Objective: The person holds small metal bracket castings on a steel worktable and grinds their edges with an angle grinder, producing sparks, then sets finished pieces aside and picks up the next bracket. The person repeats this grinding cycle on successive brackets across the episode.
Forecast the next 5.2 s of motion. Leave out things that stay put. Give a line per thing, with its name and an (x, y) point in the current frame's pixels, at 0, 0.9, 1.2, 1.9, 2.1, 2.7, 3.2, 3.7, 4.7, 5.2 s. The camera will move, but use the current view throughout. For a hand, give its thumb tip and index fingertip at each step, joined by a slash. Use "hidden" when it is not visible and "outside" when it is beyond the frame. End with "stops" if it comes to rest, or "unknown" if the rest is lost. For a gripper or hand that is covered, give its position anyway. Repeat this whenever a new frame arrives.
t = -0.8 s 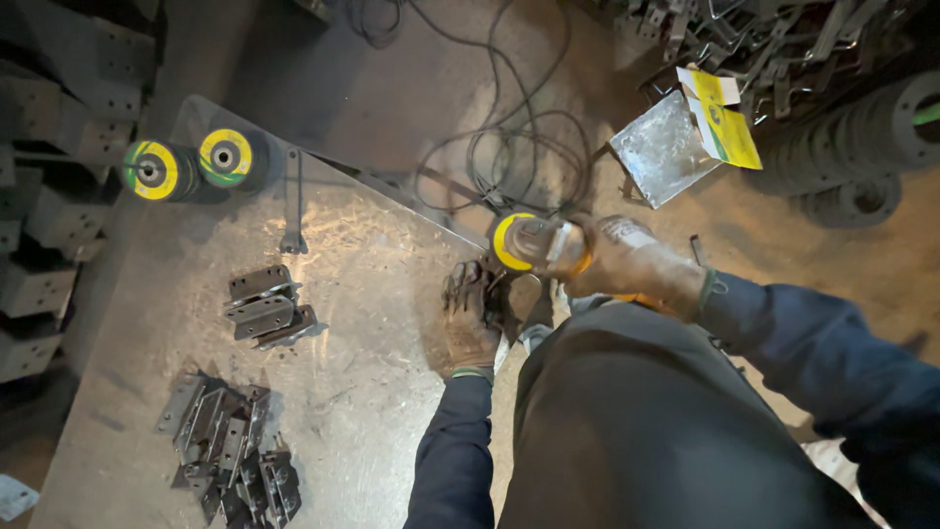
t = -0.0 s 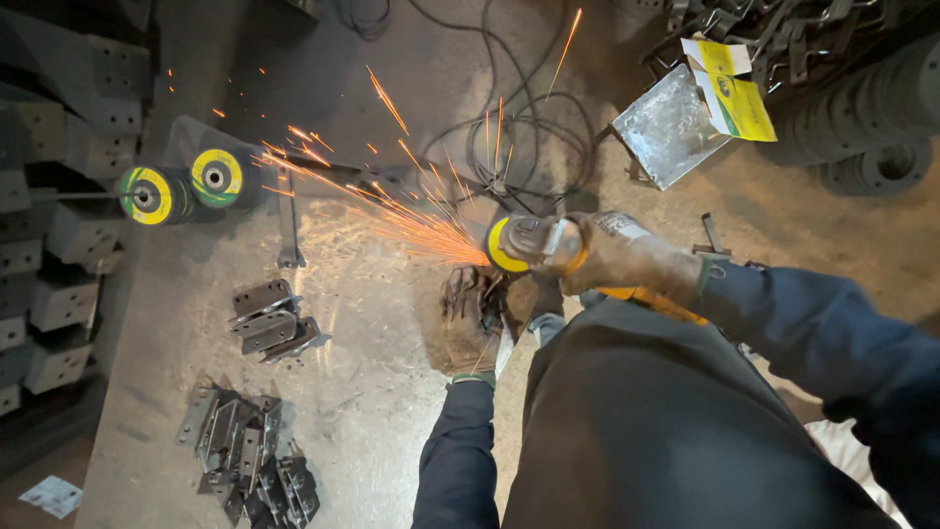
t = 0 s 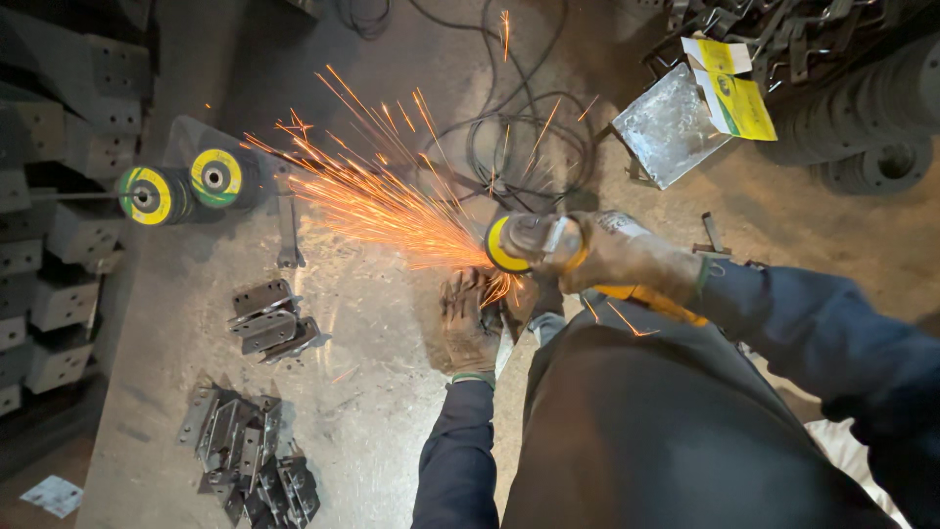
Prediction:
yellow angle grinder: (579, 259) (593, 267) (599, 271) (598, 268) (597, 266) (597, 269) (599, 269) (568, 264) (594, 264) (595, 272)
right hand: (558, 289)/(554, 226) (569, 280)/(559, 259) (572, 279)/(569, 264) (571, 276)/(561, 255) (572, 281)/(554, 258) (569, 278)/(556, 259) (571, 277)/(560, 257) (566, 299)/(552, 239) (569, 288)/(560, 254) (566, 281)/(549, 265)

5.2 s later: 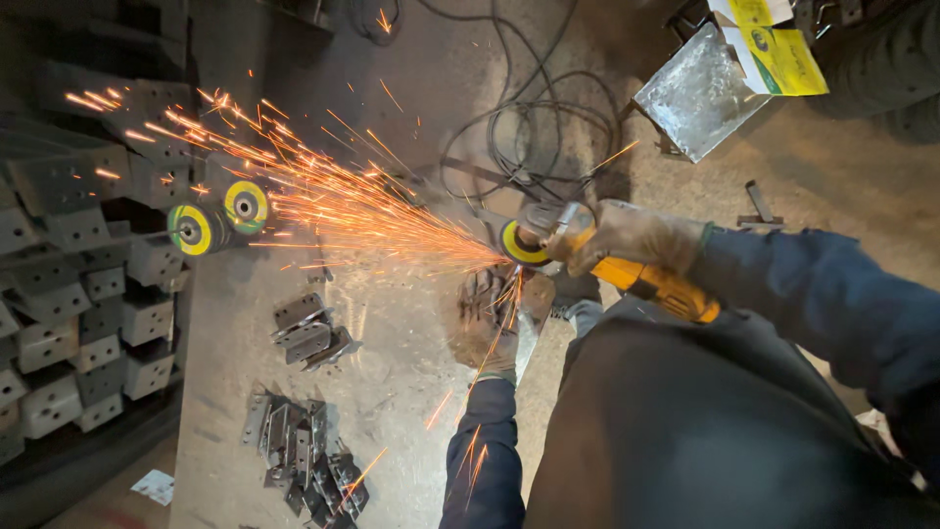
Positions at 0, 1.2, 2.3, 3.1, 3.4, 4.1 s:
yellow angle grinder: (605, 260) (608, 262) (637, 219) (577, 237) (569, 252) (550, 253)
small metal bracket with holes: (507, 292) (505, 290) (482, 322) (468, 360) (442, 362) (288, 380)
left hand: (505, 291)/(494, 278) (504, 291)/(492, 280) (479, 345)/(485, 331) (469, 392)/(466, 363) (440, 388)/(439, 360) (361, 383)/(372, 375)
right hand: (576, 272)/(559, 257) (574, 271)/(564, 269) (604, 227)/(566, 187) (555, 251)/(519, 219) (549, 261)/(503, 226) (535, 264)/(520, 243)

